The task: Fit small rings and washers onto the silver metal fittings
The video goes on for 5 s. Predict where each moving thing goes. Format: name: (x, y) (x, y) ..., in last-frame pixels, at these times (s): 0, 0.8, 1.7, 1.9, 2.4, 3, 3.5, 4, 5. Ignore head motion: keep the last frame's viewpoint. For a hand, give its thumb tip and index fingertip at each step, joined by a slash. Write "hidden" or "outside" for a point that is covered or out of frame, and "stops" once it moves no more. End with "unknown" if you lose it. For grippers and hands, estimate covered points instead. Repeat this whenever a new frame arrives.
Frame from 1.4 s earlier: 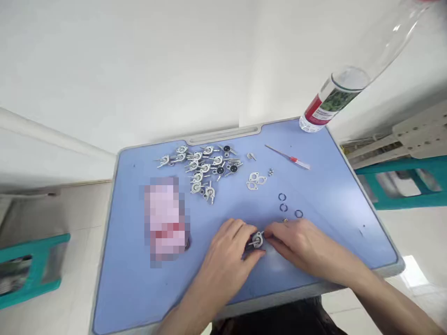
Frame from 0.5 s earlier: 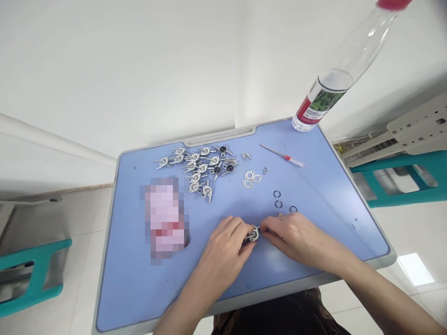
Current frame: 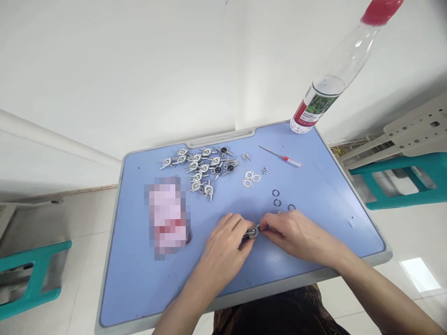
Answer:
small thin screwdriver: hidden (275, 229) (266, 238) hidden hidden hidden hidden hidden hidden
right hand: (266, 229)/(265, 233) (278, 228)/(271, 229) (258, 247)/(259, 239) (262, 250)/(250, 248) (272, 237)/(245, 224) (283, 217)/(266, 210) (270, 233)/(265, 228) (267, 226)/(270, 233) (266, 224)/(266, 226)

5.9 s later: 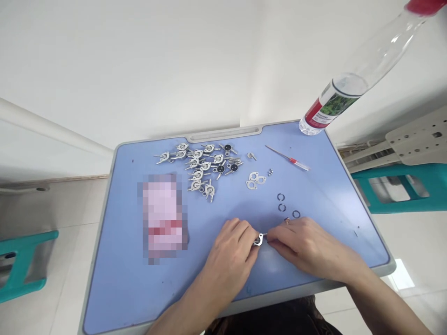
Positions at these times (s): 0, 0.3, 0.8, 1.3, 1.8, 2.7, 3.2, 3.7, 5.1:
right hand: (275, 239)/(274, 245) (273, 234)/(268, 237) (274, 233)/(264, 238) (272, 243)/(270, 248) (276, 235)/(267, 240) (278, 217)/(273, 217) (279, 214)/(275, 213) (278, 218)/(275, 220) (278, 244)/(267, 245)

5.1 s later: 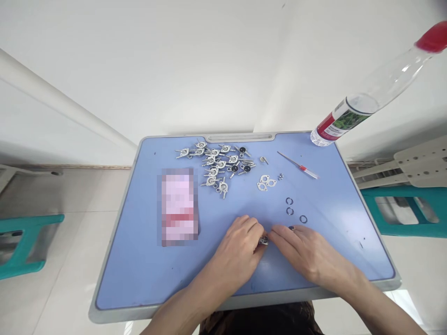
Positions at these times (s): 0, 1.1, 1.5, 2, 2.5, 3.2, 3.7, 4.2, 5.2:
small thin screwdriver: hidden (313, 242) (293, 221) (283, 223) (279, 223) hidden hidden (282, 241) (285, 240)
left hand: (259, 242)/(261, 247) (260, 237)/(264, 239) (260, 238)/(265, 240) (260, 237)/(264, 238) (260, 237)/(265, 238) (261, 238)/(269, 237) (260, 238)/(267, 238) (262, 241)/(268, 243) (263, 237)/(271, 233)
right hand: (286, 242)/(274, 243) (307, 203)/(299, 212) (291, 214)/(286, 210) (284, 219)/(280, 216) (281, 221)/(275, 220) (279, 231)/(263, 222) (280, 232)/(263, 216) (283, 233)/(265, 226) (293, 235)/(275, 233)

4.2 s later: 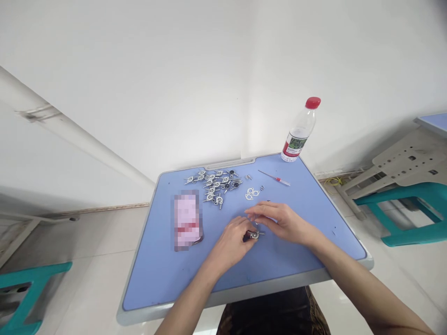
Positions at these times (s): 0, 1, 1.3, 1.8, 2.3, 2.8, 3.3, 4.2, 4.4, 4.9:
right hand: (257, 219)/(244, 216) (263, 219)/(251, 220) (260, 215)/(257, 221) (262, 215)/(260, 217) (256, 225)/(253, 229) (255, 227)/(252, 230) (253, 223)/(243, 222) (255, 220)/(246, 219) (257, 217)/(252, 221) (258, 223)/(242, 218)

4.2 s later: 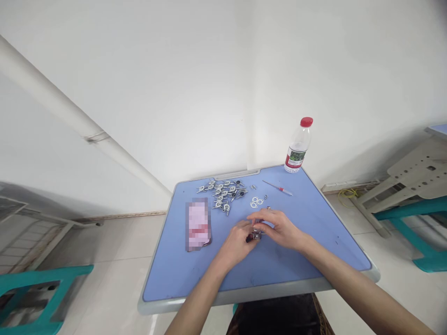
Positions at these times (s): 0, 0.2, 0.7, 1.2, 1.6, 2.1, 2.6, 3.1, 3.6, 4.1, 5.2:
silver metal fitting with washer: (256, 235) (255, 236) (255, 235) (248, 238) (253, 234) (252, 233) (253, 232) (245, 224) (236, 212) hidden (234, 206)
small thin screwdriver: hidden (259, 227) (260, 224) (261, 222) (262, 220) (260, 222) (263, 216) (266, 211) (279, 198) stops
left hand: (254, 238)/(259, 240) (256, 239)/(259, 241) (255, 240)/(260, 240) (256, 237)/(261, 235) (254, 236)/(260, 234) (254, 235)/(258, 231) (254, 233)/(258, 233) (248, 226)/(250, 222) (234, 213)/(239, 210) (230, 197)/(234, 192) (234, 181)/(235, 178)
right hand: (257, 223)/(249, 222) (259, 221)/(255, 225) (260, 226)/(245, 221) (252, 231)/(243, 237) (263, 214)/(257, 210) (261, 216)/(255, 217) (256, 220)/(254, 224) (270, 202)/(269, 203) (285, 189)/(281, 190) stops

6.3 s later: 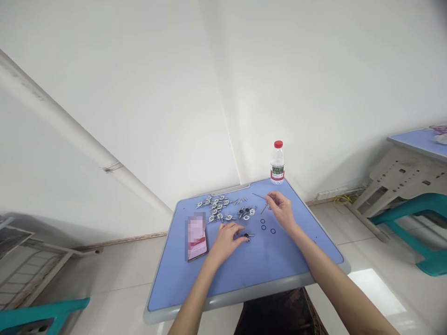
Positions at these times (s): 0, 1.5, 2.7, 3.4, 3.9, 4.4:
right hand: (267, 197)/(266, 198) (243, 204)/(241, 206) (255, 236)/(249, 233) (261, 237)/(259, 239) (258, 238)/(256, 239) (257, 239)/(257, 237)

